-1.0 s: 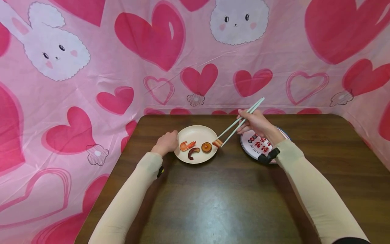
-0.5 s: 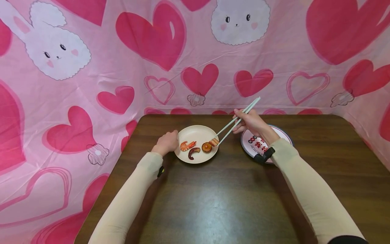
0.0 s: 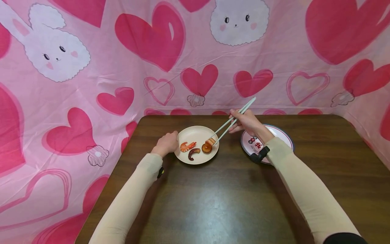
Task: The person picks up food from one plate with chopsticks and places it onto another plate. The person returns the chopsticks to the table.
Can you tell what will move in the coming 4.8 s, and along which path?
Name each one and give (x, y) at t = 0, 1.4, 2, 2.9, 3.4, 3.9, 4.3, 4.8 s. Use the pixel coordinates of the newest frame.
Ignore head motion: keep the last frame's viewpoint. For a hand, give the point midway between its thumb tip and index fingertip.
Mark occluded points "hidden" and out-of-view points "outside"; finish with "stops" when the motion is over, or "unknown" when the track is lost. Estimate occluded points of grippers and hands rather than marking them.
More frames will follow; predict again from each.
pair of pale green chopsticks: (233, 120) (228, 120) (228, 121) (228, 121) (231, 121) (234, 120) (238, 122) (242, 123)
right hand: (231, 114) (226, 114) (227, 115) (226, 116) (229, 114) (232, 115) (235, 116) (239, 117)

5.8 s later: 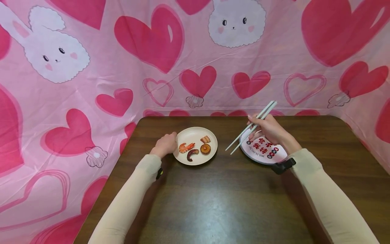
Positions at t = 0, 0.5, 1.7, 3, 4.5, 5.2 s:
pair of pale green chopsticks: (252, 127) (258, 128) (286, 127) (309, 126) (308, 129) (310, 131)
right hand: (249, 121) (256, 123) (283, 123) (307, 119) (305, 123) (306, 124)

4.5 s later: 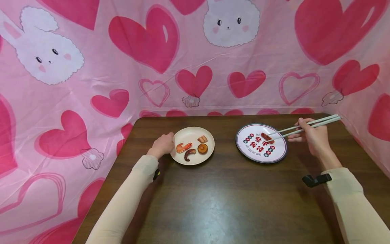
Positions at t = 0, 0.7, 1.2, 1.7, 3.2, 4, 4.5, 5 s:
pair of pale green chopsticks: (303, 127) (305, 129) (304, 129) (303, 128) (303, 124) (298, 120) (293, 120) (288, 120)
dark red meat strip: (267, 138) (267, 138) (267, 138) (267, 137) (267, 137) (263, 136) (261, 138) (258, 138)
right hand: (300, 121) (301, 122) (301, 123) (300, 122) (302, 119) (296, 113) (291, 114) (286, 114)

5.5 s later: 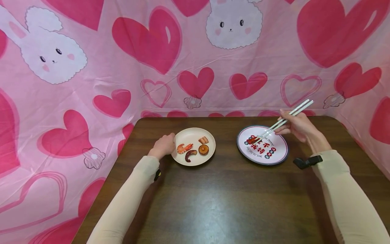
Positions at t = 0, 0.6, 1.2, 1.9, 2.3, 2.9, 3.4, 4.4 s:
pair of pale green chopsticks: (283, 122) (275, 123) (268, 122) (258, 121) (253, 121) (244, 124) (238, 124) (225, 124)
dark red meat strip: (254, 140) (248, 140) (241, 140) (233, 140) (228, 140) (220, 142) (214, 143) (203, 142)
right hand: (281, 116) (274, 116) (266, 116) (256, 115) (252, 115) (244, 117) (237, 118) (225, 117)

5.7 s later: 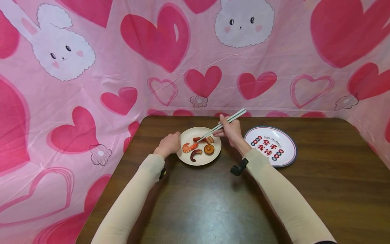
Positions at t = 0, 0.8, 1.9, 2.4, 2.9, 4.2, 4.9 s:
pair of pale green chopsticks: (220, 126) (218, 127) (227, 124) (234, 125) (241, 127) (257, 132) (261, 134)
right hand: (220, 119) (218, 121) (226, 117) (234, 118) (240, 121) (256, 126) (257, 130)

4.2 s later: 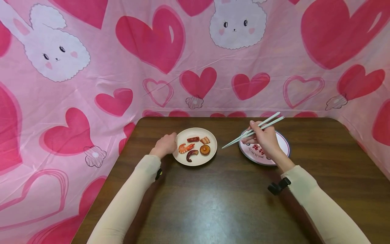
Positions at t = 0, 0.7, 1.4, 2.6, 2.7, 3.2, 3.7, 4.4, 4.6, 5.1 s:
pair of pale green chopsticks: (252, 131) (256, 133) (251, 142) (237, 163) (235, 164) (232, 169) (231, 174) (229, 176) stops
right hand: (251, 126) (252, 129) (244, 140) (229, 165) (228, 166) (227, 173) (231, 177) (229, 180) stops

